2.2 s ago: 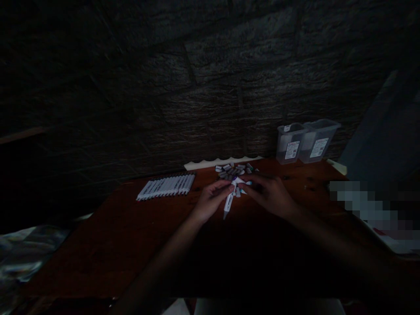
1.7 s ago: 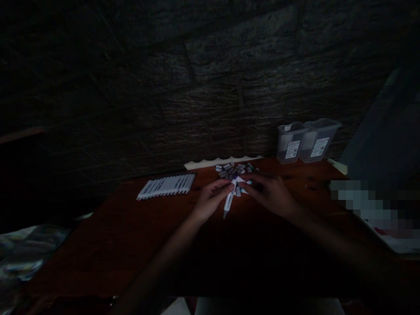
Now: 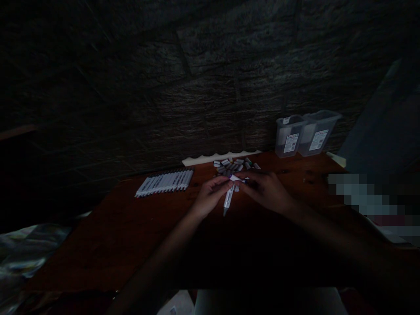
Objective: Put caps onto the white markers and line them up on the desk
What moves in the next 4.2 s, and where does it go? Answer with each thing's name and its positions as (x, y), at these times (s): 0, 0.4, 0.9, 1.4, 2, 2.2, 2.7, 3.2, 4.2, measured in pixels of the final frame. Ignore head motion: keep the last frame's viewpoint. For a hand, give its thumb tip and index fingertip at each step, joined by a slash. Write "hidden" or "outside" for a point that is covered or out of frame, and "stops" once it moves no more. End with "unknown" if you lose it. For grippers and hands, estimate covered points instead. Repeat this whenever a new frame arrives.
left hand: (234, 184)/(234, 181) (237, 186)/(238, 181) (237, 186)/(238, 182) (237, 186)/(239, 181) (237, 186)/(238, 182) (236, 185)/(238, 182) (236, 185)/(238, 181) (236, 185)/(237, 182) (238, 190)/(240, 186)

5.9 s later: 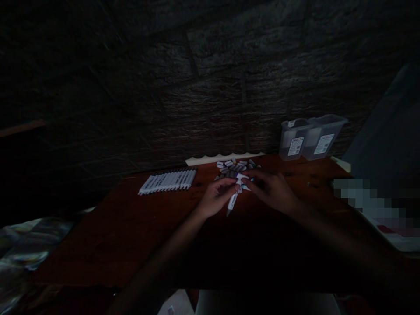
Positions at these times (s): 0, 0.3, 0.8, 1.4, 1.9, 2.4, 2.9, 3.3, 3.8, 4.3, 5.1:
white marker: (234, 197) (233, 196) (232, 195) (233, 195) (234, 196) (235, 197) (236, 198) (236, 198) (238, 199) (247, 203) (234, 192)
white cap with purple end: (241, 176) (241, 177) (241, 176) (242, 175) (242, 176) (240, 179) (240, 178) (239, 179) (239, 181) (238, 186) (242, 178)
left hand: (240, 188)/(241, 184) (238, 186)/(238, 183) (237, 186)/(237, 182) (238, 186)/(238, 184) (239, 186)/(238, 183) (239, 189)/(239, 185) (240, 188)/(240, 186) (241, 189)/(240, 186) (242, 189)/(241, 188) (243, 194)/(241, 194) (236, 183)/(236, 181)
right hand: (245, 182)/(239, 176) (245, 181)/(240, 177) (246, 181)/(242, 177) (245, 181)/(240, 176) (245, 181)/(241, 178) (244, 185)/(240, 182) (244, 185)/(239, 183) (243, 186)/(239, 184) (243, 186)/(237, 185) (240, 191)/(235, 187) (245, 183)/(239, 178)

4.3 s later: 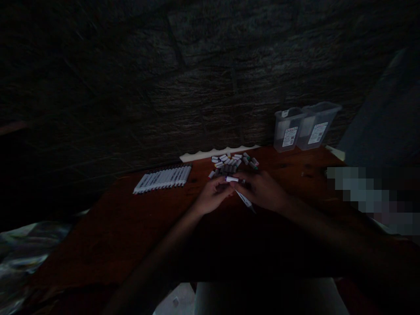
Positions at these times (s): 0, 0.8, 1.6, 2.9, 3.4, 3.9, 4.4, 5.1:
white marker: (241, 196) (228, 186) (227, 187) (229, 189) (230, 189) (231, 192) (229, 195) (216, 180)
white cap with purple end: (232, 179) (235, 172) (236, 170) (239, 181) (239, 181) (238, 183) (240, 190) (242, 175)
left hand: (237, 188)/(235, 188) (229, 177)/(229, 175) (229, 177)/(231, 176) (232, 179)/(232, 178) (233, 179)/(232, 179) (236, 183)/(236, 183) (238, 186)/(238, 188) (222, 171)/(220, 171)
right hand: (234, 185)/(229, 181) (238, 177)/(233, 171) (238, 175)/(233, 170) (236, 185)/(235, 186) (236, 185)/(236, 186) (236, 189)/(237, 189) (235, 194)/(234, 193) (242, 179)/(238, 176)

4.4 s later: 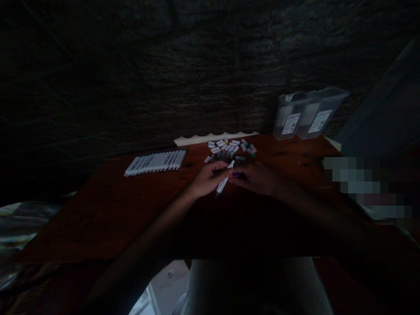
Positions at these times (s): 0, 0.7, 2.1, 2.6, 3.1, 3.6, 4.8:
white marker: (224, 179) (212, 164) (210, 159) (207, 159) (209, 156) (211, 157) (212, 160)
white cap with purple end: (236, 175) (239, 160) (233, 158) stops
left hand: (234, 171)/(234, 173) (218, 155)/(216, 156) (208, 148)/(209, 148) (207, 147)/(212, 151) (215, 156)/(215, 152) (217, 160)/(220, 151) (216, 161)/(220, 155)
right hand: (230, 179)/(229, 179) (238, 164)/(235, 161) (240, 160)/(233, 156) stops

